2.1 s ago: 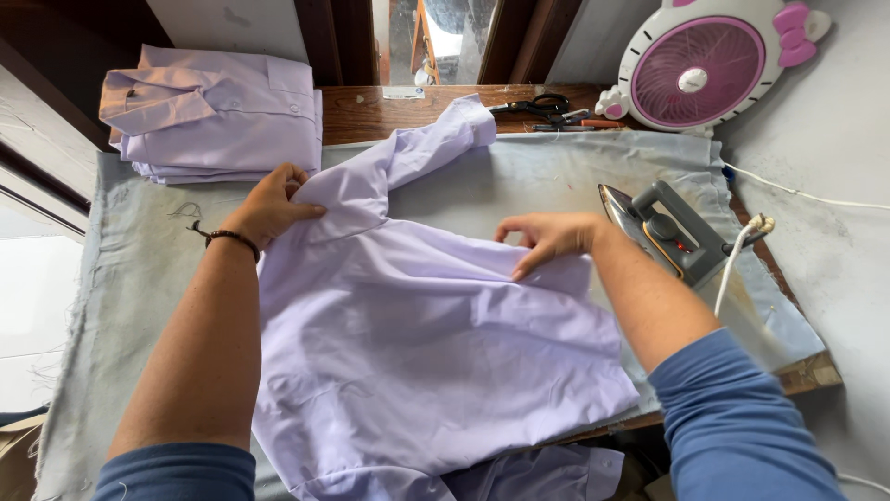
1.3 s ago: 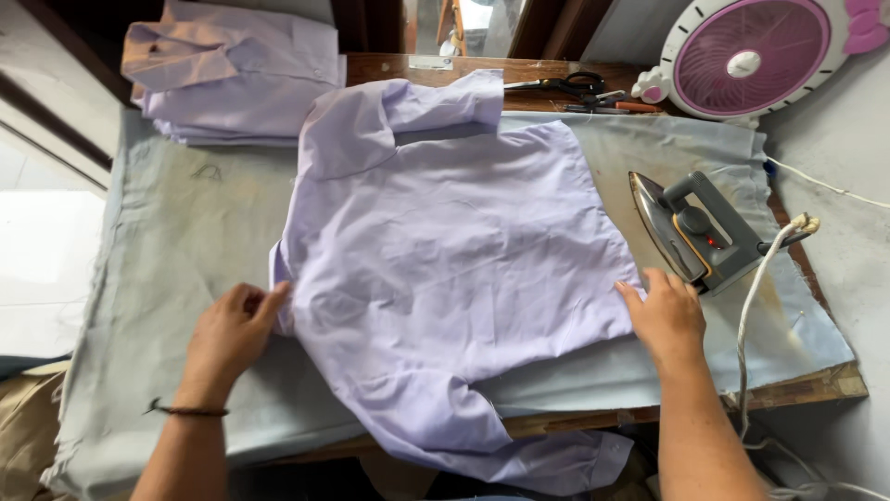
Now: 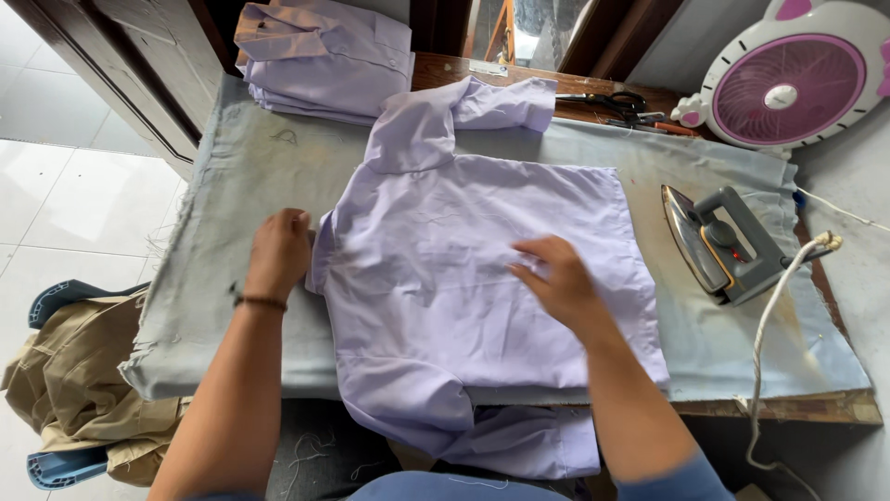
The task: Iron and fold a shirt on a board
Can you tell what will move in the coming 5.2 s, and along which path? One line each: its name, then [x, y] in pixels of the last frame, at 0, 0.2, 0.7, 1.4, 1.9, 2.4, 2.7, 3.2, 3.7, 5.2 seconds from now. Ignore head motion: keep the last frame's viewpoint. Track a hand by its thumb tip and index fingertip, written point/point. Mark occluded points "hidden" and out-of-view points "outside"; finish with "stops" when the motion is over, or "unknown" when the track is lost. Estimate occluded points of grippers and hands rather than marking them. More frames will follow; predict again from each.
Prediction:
lavender long-sleeved shirt: [473, 271] [475, 273] [466, 265] [466, 265] [466, 265] [466, 265] [466, 265] [466, 265] [466, 271] [449, 258]
left hand: [303, 215]/[302, 217] [335, 215]/[321, 227] [417, 262]/[395, 223] [411, 277]/[396, 231] [409, 276]/[395, 232] [414, 276]/[401, 232] [413, 275]/[399, 231] [413, 281]/[397, 233] [471, 337]/[465, 285] [553, 275]/[549, 245]
right hand: [509, 267]/[512, 248] [415, 228]/[420, 204] [488, 222]/[493, 220] [483, 163]/[513, 155] [633, 132]/[638, 136] [490, 152]/[495, 161] [575, 161]/[576, 155] [698, 455]/[705, 426] [613, 239]/[627, 237] [633, 279]/[632, 270]

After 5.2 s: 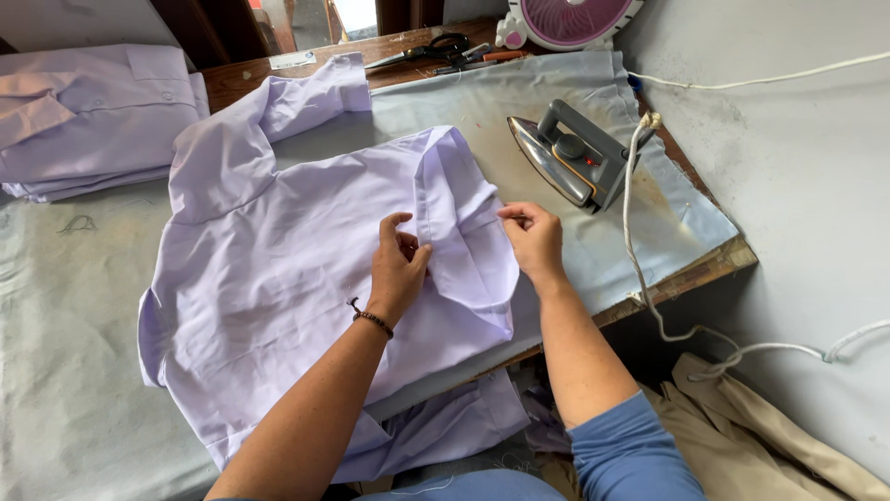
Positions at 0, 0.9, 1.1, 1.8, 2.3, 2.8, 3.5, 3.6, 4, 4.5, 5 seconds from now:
lavender long-sleeved shirt: [323, 271] [341, 270] [341, 279] [341, 279] [339, 302] [331, 298] [293, 323] [293, 328] [297, 329] [291, 324] [291, 324]
gray electric iron: [572, 156] [572, 156] [572, 156] [572, 156] [574, 155] [478, 271] [262, 365] [255, 363] [255, 393] [476, 304] [330, 361]
left hand: [424, 250]/[409, 221] [451, 273]/[445, 235] [439, 284]/[421, 243] [300, 391]/[282, 356] [221, 438]/[179, 417] [112, 351]/[137, 362] [195, 430]/[163, 436] [228, 461]/[187, 464] [229, 471]/[205, 461] [208, 382]/[166, 349] [202, 375]/[174, 348]
right hand: [504, 221]/[500, 213] [544, 276]/[552, 247] [527, 239]/[534, 213] [550, 292]/[575, 285] [564, 130]/[591, 113] [458, 264]/[487, 239] [210, 397]/[241, 353] [197, 396]/[235, 349] [207, 432]/[232, 374] [441, 304]/[486, 277] [281, 393]/[314, 344]

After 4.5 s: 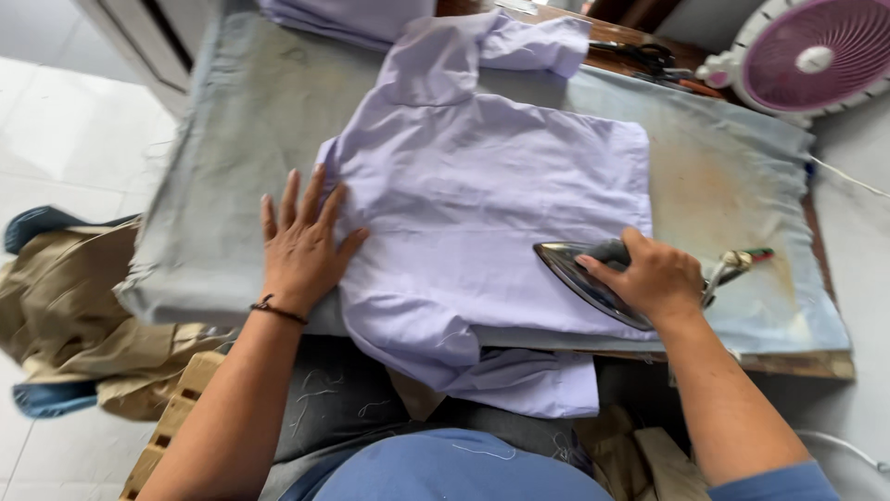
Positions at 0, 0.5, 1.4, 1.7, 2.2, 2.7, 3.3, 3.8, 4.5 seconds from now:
lavender long-sleeved shirt: [480, 216] [480, 216] [480, 216] [480, 216] [480, 216] [480, 216] [476, 206] [470, 198] [472, 195]
gray electric iron: [612, 281] [471, 267] [479, 241] [462, 239] [514, 284] [582, 273] [467, 147] [398, 116] [586, 135]
left hand: [364, 233]/[340, 189] [359, 226]/[341, 192] [351, 221]/[333, 188] [344, 218]/[330, 188] [343, 218]/[333, 189] [347, 209]/[322, 174] [326, 157]/[313, 158] [317, 160]/[309, 156] [309, 159]/[307, 155]
right hand: [581, 266]/[634, 262] [429, 271]/[474, 244] [439, 226]/[484, 216] [419, 228]/[464, 215] [480, 292]/[526, 272] [552, 256]/[603, 253] [432, 143]/[470, 118] [354, 96]/[394, 80] [557, 107]/[600, 101]

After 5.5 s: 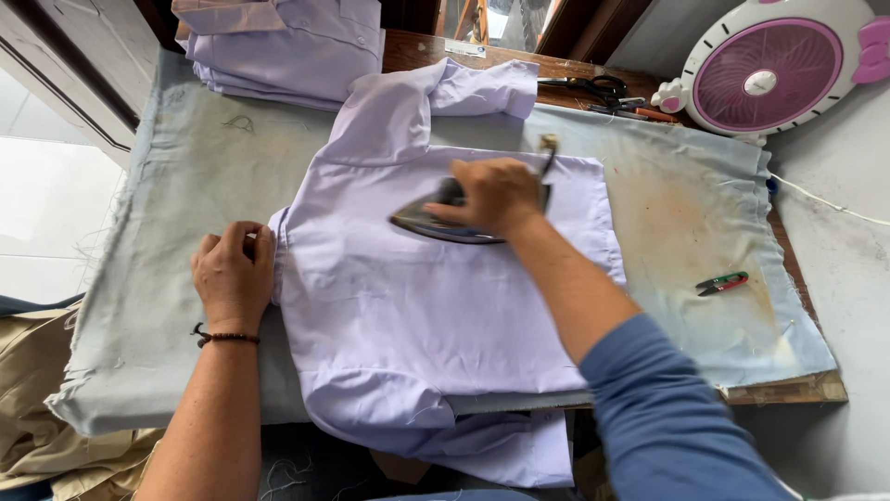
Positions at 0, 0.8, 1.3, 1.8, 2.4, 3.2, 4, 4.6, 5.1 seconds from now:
gray electric iron: [463, 212] [554, 177] [401, 177] [390, 182] [521, 197] [543, 215] [612, 324] [677, 329] [738, 323]
left hand: [263, 233]/[259, 234] [265, 232]/[262, 234] [262, 228]/[258, 227] [266, 234]/[258, 233] [265, 232]/[263, 233] [271, 231]/[266, 234] [386, 305]/[376, 265] [383, 315]/[373, 266] [395, 329]/[386, 288]
right hand: [429, 214]/[467, 189] [523, 168]/[563, 152] [366, 170]/[406, 146] [351, 179]/[389, 152] [485, 190]/[525, 174] [515, 182]/[561, 181] [581, 315]/[628, 300] [638, 302]/[685, 299] [569, 350]/[579, 297]

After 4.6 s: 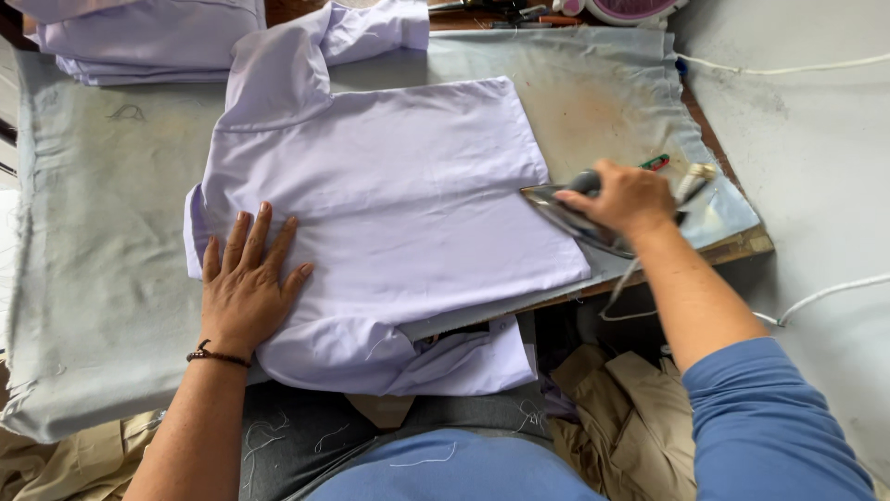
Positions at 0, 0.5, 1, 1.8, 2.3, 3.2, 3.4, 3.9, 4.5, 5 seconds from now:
lavender long-sleeved shirt: [378, 206] [378, 206] [378, 206] [378, 206] [369, 214] [369, 201] [363, 173] [356, 149] [356, 151] [364, 164]
gray electric iron: [595, 216] [649, 196] stops
left hand: [310, 266]/[292, 222] [323, 275]/[309, 240] [327, 294]/[309, 249] [362, 362]/[353, 301] [371, 397]/[378, 371] [260, 265]/[268, 225] [216, 166]/[215, 87] [182, 62]/[204, 115] [235, 233]/[203, 216] [230, 245]/[205, 229]
right hand: [557, 200]/[601, 188] [496, 257]/[495, 206] [604, 281]/[616, 282] [425, 336]/[430, 341] [554, 341]/[569, 315] [574, 268]/[570, 265] [570, 226]/[562, 228] [542, 111]/[544, 101] [538, 153]/[545, 142] [544, 190]/[554, 173]

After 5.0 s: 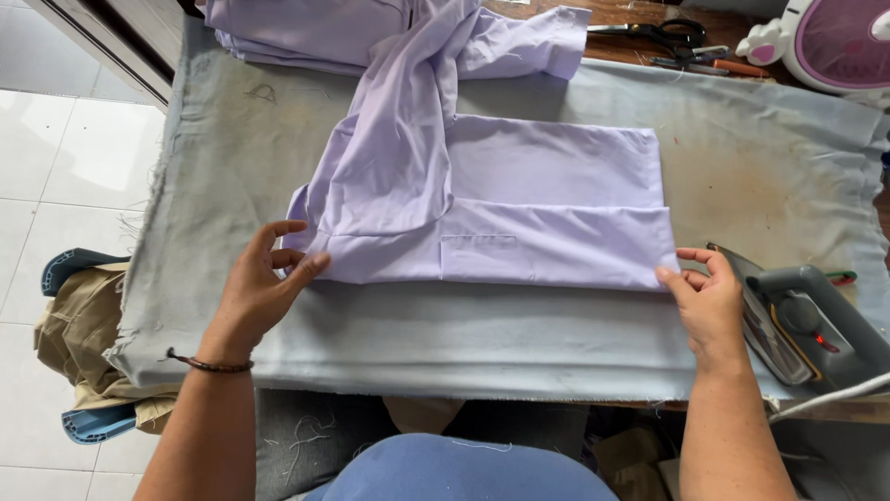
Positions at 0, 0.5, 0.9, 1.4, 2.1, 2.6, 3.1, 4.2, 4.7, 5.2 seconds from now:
lavender long-sleeved shirt: [473, 202] [472, 218] [476, 221] [471, 224] [471, 224] [471, 224] [471, 224] [466, 227] [453, 229] [448, 226]
gray electric iron: [795, 324] [795, 324] [795, 324] [795, 324] [795, 324] [795, 324] [795, 324] [579, 305] [456, 308] [518, 303]
left hand: [325, 259]/[306, 232] [321, 289]/[304, 282] [317, 290]/[301, 280] [335, 293]/[319, 263] [457, 341]/[440, 277] [465, 244]/[455, 241] [380, 219]/[392, 244] [307, 297]/[295, 304] [313, 296]/[300, 308] [302, 297]/[270, 285]
right hand: [661, 271]/[679, 254] [663, 292]/[681, 278] [667, 291]/[685, 277] [669, 301]/[683, 283] [595, 299]/[637, 261] [592, 293]/[638, 260] [592, 293]/[636, 260] [544, 303]/[596, 292] [421, 311]/[468, 291] [481, 294]/[532, 284]

